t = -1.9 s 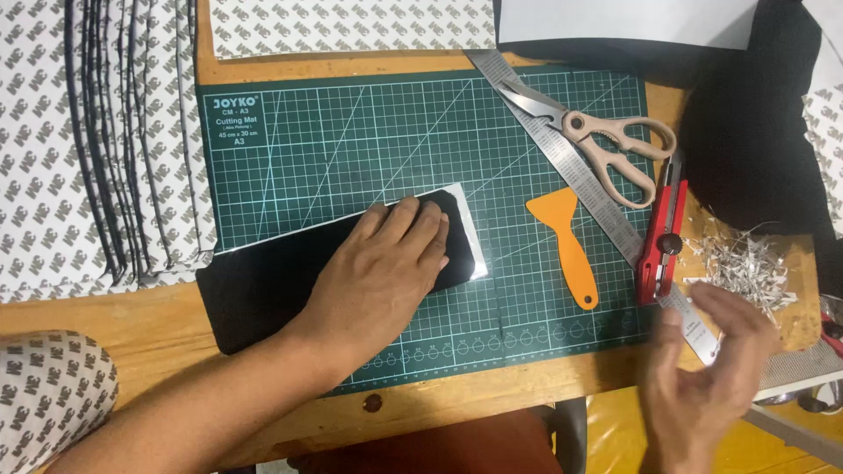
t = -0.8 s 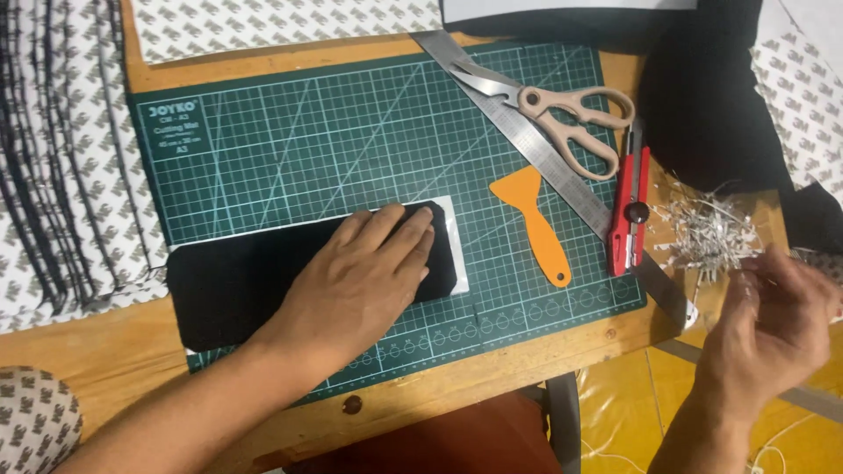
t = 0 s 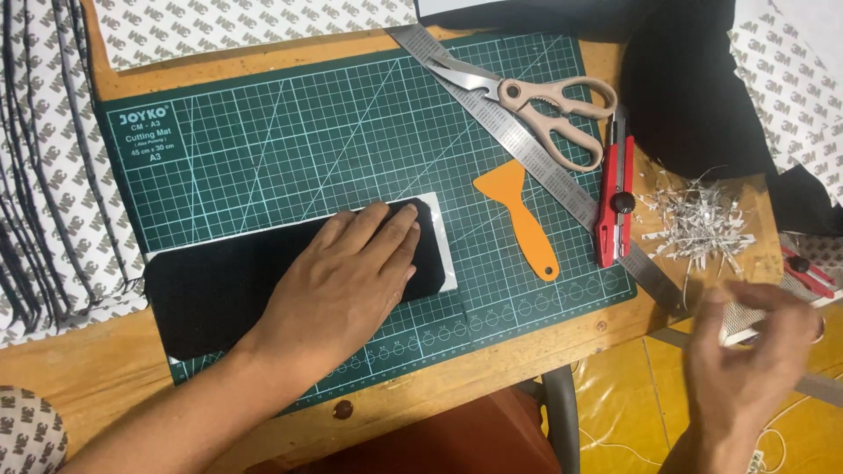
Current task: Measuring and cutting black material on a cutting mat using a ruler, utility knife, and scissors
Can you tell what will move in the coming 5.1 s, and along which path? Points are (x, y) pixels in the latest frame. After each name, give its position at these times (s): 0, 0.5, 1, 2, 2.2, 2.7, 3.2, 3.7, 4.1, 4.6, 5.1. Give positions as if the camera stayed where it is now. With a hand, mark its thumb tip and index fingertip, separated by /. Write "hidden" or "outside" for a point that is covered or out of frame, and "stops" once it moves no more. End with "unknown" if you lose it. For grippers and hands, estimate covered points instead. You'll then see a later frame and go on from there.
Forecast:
steel ruler: (535, 166) (540, 171) (533, 180) (530, 201) (533, 209) (539, 263) (487, 293) (486, 278) (445, 291) (442, 286) (441, 280)
left hand: (412, 269)/(411, 229) (411, 270)/(412, 229) (408, 269)/(410, 232) (416, 273)/(417, 231) (415, 272)/(417, 234) (418, 271)/(419, 233) (409, 263)/(413, 230) (406, 261)/(411, 229) (429, 276)/(421, 223) (435, 292)/(430, 234) (443, 296)/(436, 230)
right hand: (719, 288)/(739, 293) (638, 305)/(670, 280) (636, 331)/(661, 287) (631, 347)/(646, 308) (633, 353)/(641, 309) (623, 390)/(603, 362) (525, 436)/(524, 400) (550, 453)/(538, 414) (486, 442)/(481, 409) (483, 438)/(479, 411) (483, 433)/(481, 411)

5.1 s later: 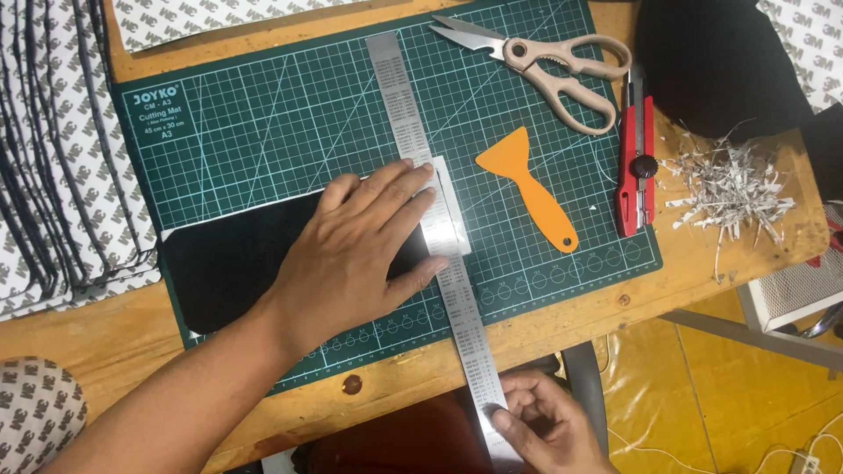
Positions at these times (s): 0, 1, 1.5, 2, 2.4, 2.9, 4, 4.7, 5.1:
steel ruler: (445, 253) (453, 251) (458, 251) (455, 251) (457, 251) (456, 250) (469, 245) stops
red utility knife: (636, 155) (636, 155) (636, 155) (636, 155) (636, 155) (636, 155) (639, 154) (687, 151) (519, 217)
left hand: (444, 262)/(436, 196) (457, 262)/(449, 193) (468, 259)/(460, 194) (471, 261)/(460, 192) (471, 261)/(461, 190) (471, 258)/(460, 190) (475, 266)/(460, 190) stops
right hand: (497, 416)/(494, 395) (506, 415)/(504, 393) (514, 414)/(512, 389) (510, 413)/(507, 391) (510, 412)/(506, 390) (511, 413)/(507, 392) (627, 196)/(674, 175) (693, 203)/(714, 163) (521, 262)/(521, 204)

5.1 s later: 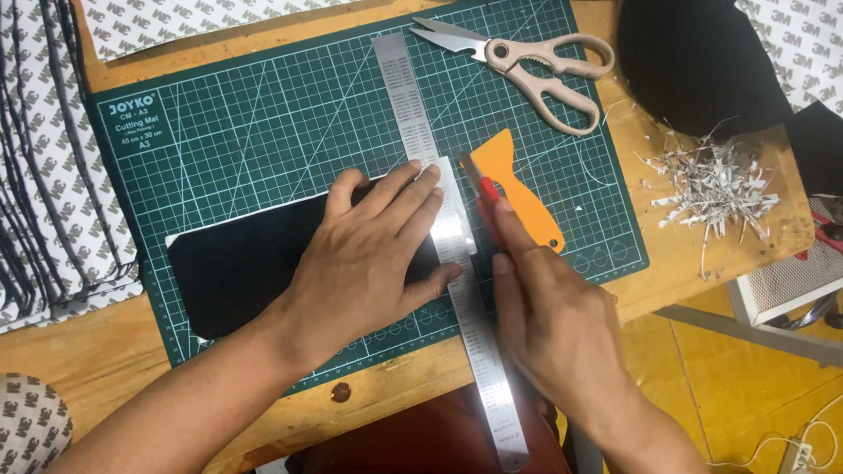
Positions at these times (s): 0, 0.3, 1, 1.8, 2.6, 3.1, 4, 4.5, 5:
steel ruler: (453, 253) (453, 253) (453, 253) (453, 253) (453, 253) (453, 253) (432, 255) (430, 259) (441, 254)
red utility knife: (501, 221) (477, 221) (470, 219) (470, 222) (483, 278) (497, 317) (609, 265) (625, 215) (629, 226)
thin white offcut strip: hidden hidden hidden hidden hidden (454, 204) (517, 170) (545, 156) (542, 156)
left hand: (460, 269)/(440, 192) (458, 267)/(439, 190) (455, 268)/(439, 188) (459, 265)/(438, 192) (460, 265)/(438, 192) (457, 269)/(437, 195) (433, 265)/(420, 201) (421, 247)/(402, 213) (403, 282)/(352, 220)
right hand: (501, 268)/(500, 210) (477, 262)/(481, 200) (467, 264)/(470, 202) (458, 274)/(467, 209) (473, 330)/(482, 267) (485, 374)/(495, 312) (604, 309)/(623, 279) (623, 245)/(652, 214) (475, 412)/(494, 325)

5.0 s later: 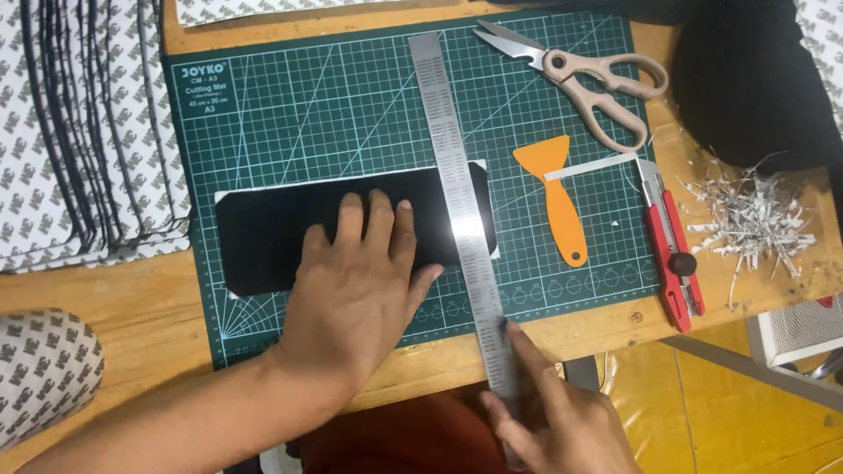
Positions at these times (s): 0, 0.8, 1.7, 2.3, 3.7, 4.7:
steel ruler: (472, 252) (512, 255) (509, 256) (488, 249) (488, 241) (489, 237)
black material piece with white backing: (357, 229) (384, 208) (431, 202) (445, 197) stops
left hand: (439, 270)/(398, 204) (410, 243)/(405, 231) (457, 202)/(447, 132) (465, 190)/(462, 122) (484, 200)/(474, 134) (487, 207)/(475, 130)
right hand: (488, 409)/(518, 327) (534, 401)/(550, 338) (532, 404)/(546, 341) (522, 385)/(530, 326) stops

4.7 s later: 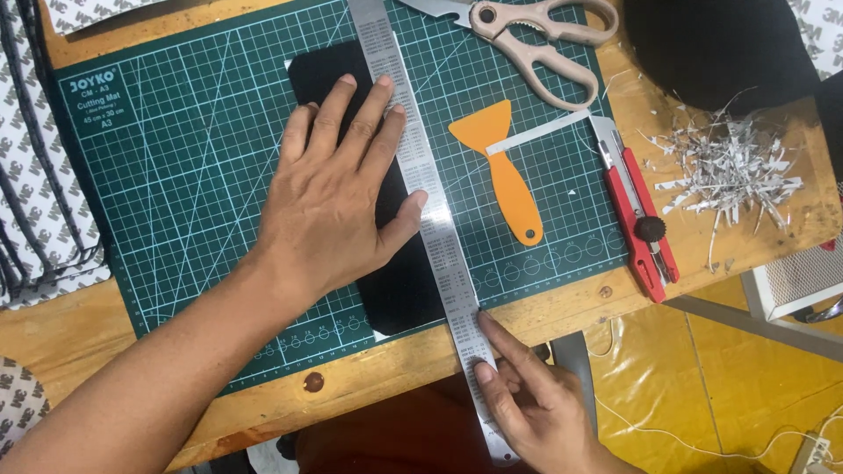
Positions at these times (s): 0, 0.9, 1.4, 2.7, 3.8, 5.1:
red utility knife: (634, 209) (634, 209) (634, 209) (634, 209) (633, 204) (719, 276)
thin white offcut strip: (537, 132) (537, 132) (537, 132) (537, 132) (546, 141) (621, 143)
left hand: (424, 194)/(400, 108) (426, 194)/(399, 108) (424, 192)/(399, 108) (448, 247)/(404, 107) (454, 252)/(408, 99) (453, 254)/(405, 101)
right hand: (483, 374)/(491, 316) (484, 376)/(489, 317) (483, 376)/(491, 318) (486, 375)/(490, 318) (625, 243)/(670, 197) (693, 309)/(752, 261)

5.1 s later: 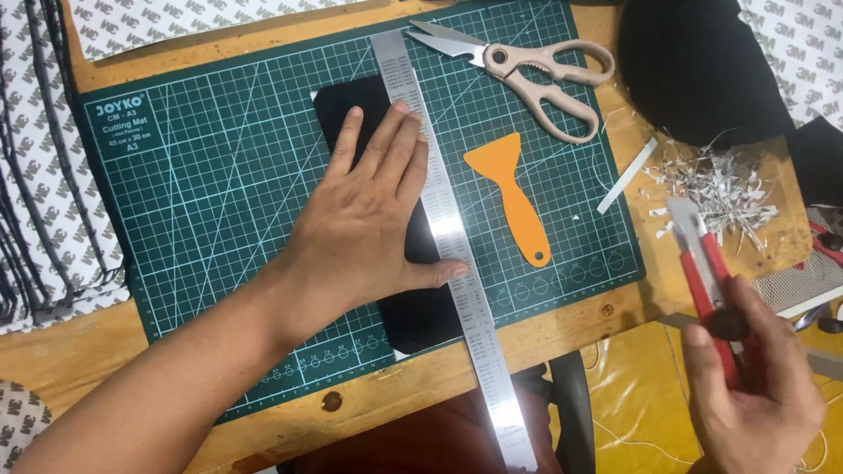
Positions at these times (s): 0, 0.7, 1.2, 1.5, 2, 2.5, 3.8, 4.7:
red utility knife: (714, 296) (489, 166) (447, 129) (447, 124) (443, 125) (446, 125) (462, 188) (479, 246)
right hand: (691, 327)/(742, 283) (486, 212)/(496, 130) (444, 165)/(450, 90) (443, 160)/(446, 84) (440, 162)/(444, 91) (426, 160)/(435, 93) (451, 233)/(455, 160) (467, 299)/(472, 223)

